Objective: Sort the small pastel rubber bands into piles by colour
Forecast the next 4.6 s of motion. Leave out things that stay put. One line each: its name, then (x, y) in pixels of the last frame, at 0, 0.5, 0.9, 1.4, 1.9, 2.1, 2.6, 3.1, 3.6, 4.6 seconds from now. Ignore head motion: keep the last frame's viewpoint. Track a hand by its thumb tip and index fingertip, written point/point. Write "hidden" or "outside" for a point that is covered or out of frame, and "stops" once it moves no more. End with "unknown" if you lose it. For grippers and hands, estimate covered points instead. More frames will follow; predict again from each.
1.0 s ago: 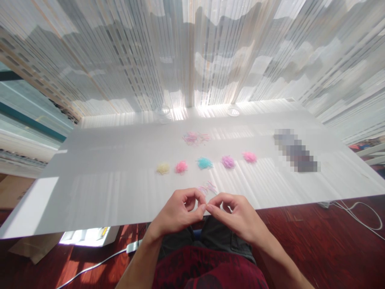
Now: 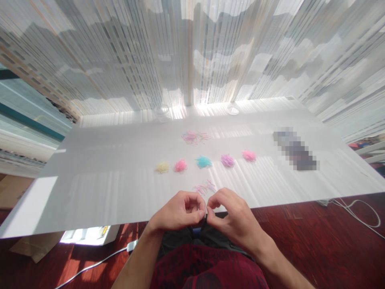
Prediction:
small yellow rubber band: (206, 210) (208, 202) (210, 197) (210, 196) (212, 199) (211, 196) (209, 197) (212, 201) (211, 203) (212, 196)
left hand: (212, 216)/(201, 216) (207, 206)/(208, 200) (208, 199)/(209, 199) (207, 198)/(210, 199) (207, 201)/(210, 200) (207, 199)/(209, 199) (205, 199)/(209, 197) (207, 203)/(212, 203) (207, 206)/(208, 212) (209, 199)/(212, 199)
right hand: (212, 207)/(211, 212) (212, 203)/(212, 207) (212, 197)/(212, 201) (213, 197)/(213, 202) (216, 197)/(216, 202) (217, 196)/(216, 201) (209, 196)/(208, 203) (212, 199)/(213, 205) (217, 203)/(216, 208) (214, 197)/(213, 201)

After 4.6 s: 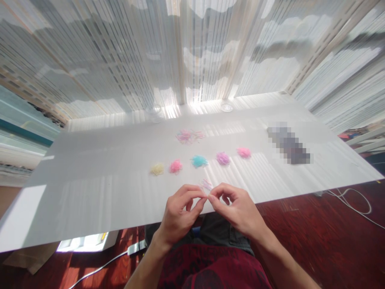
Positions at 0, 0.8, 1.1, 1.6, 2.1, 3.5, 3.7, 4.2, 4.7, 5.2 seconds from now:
left hand: (204, 200)/(207, 199) (204, 201)/(205, 201) (203, 204)/(204, 208) (201, 200)/(200, 205) (203, 205)/(203, 208) (203, 202)/(207, 195) (205, 200)/(208, 196) (203, 196)/(206, 196) (203, 198)/(208, 192) (203, 194)/(206, 195)
right hand: (209, 197)/(209, 201) (210, 199)/(211, 203) (211, 197)/(212, 204) (208, 198)/(205, 202) (203, 202)/(203, 208) (210, 198)/(208, 204) (208, 196)/(206, 202) (208, 192)/(205, 198) (208, 190)/(204, 195) (209, 191)/(208, 197)

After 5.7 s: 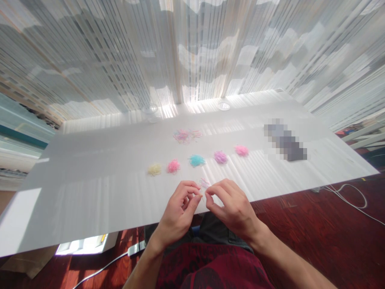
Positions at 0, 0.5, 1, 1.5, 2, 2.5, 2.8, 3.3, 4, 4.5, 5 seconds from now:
small yellow rubber band: (203, 193) (202, 193) (202, 198) (205, 196) (205, 196) (202, 196) (202, 197) (204, 202) stops
left hand: (199, 196)/(202, 198) (199, 193)/(201, 194) (200, 198)/(202, 199) (200, 197)/(203, 199) (203, 200)/(204, 209) (199, 195)/(202, 199) (200, 196)/(202, 199) (202, 202)/(203, 206) (203, 203)/(206, 202) (199, 201)/(202, 201) (198, 204)/(200, 209)
right hand: (209, 193)/(206, 199) (200, 194)/(201, 202) (201, 199)/(204, 206) (207, 198)/(208, 201) (213, 193)/(210, 201) (205, 194)/(201, 201) (199, 199)/(198, 206) (202, 203)/(205, 207) (202, 202)/(206, 208) (202, 199)/(204, 205) (210, 199)/(211, 203)

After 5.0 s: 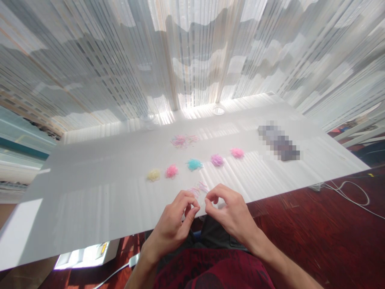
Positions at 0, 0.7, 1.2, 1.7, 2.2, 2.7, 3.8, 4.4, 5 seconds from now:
small yellow rubber band: (202, 203) (201, 203) (199, 203) (194, 201) (147, 174) (149, 174) hidden hidden hidden
left hand: (196, 207)/(198, 212) (196, 204)/(197, 210) (195, 204)/(196, 209) (190, 202)/(190, 207) (144, 176)/(144, 177) (144, 175)/(146, 176) (191, 193)/(193, 187) (191, 185)/(197, 185) (189, 180)/(193, 183)
right hand: (208, 201)/(208, 206) (205, 200)/(203, 204) (199, 201)/(199, 208) (199, 202)/(198, 203) (210, 185)/(208, 190) (211, 185)/(209, 191) (209, 193)/(206, 190) (208, 186)/(205, 188) (207, 186)/(205, 187)

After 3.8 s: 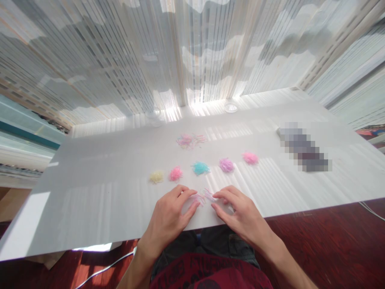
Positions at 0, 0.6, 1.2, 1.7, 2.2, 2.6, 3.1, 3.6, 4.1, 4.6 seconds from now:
small yellow rubber band: hidden hidden hidden (196, 197) (191, 206) (188, 206) (190, 207) (192, 208) (193, 204) (148, 178)
left hand: (196, 201)/(198, 194) (196, 192)/(202, 192) (194, 187)/(198, 191) (191, 200)/(197, 200) (186, 209)/(191, 208) (183, 211)/(183, 204) (186, 212)/(186, 207) (188, 212)/(191, 210) (189, 207)/(192, 206) (144, 183)/(146, 181)
right hand: (215, 203)/(213, 200) (215, 195)/(212, 197) (214, 196)/(212, 197) (199, 200)/(198, 197) (193, 207)/(191, 208) (190, 208)/(189, 209) (191, 208)/(192, 210) (192, 210)/(190, 211) (196, 205)/(194, 207) (222, 186)/(223, 192)

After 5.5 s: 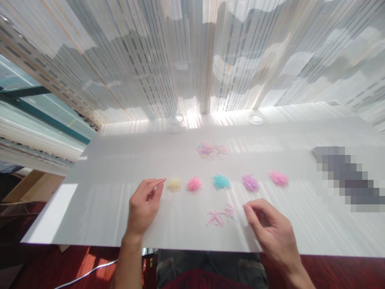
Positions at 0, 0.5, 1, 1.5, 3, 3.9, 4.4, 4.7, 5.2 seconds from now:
small yellow rubber band: hidden hidden hidden hidden (229, 223) (168, 182) (169, 179) hidden hidden
left hand: (161, 185)/(166, 182) (170, 183)/(170, 173) (173, 186)/(173, 178) (192, 209)/(196, 204) (224, 226)/(230, 225) (165, 186)/(168, 181) (165, 185)/(169, 179) (164, 185)/(168, 178) (210, 220)/(217, 217)
right hand: (245, 207)/(244, 216) (244, 207)/(243, 213) (242, 208)/(242, 214) (238, 218)/(231, 214) (236, 223)/(235, 228) (239, 220)/(237, 228) (240, 217)/(237, 225) (240, 217)/(238, 225) (240, 218)/(235, 221)

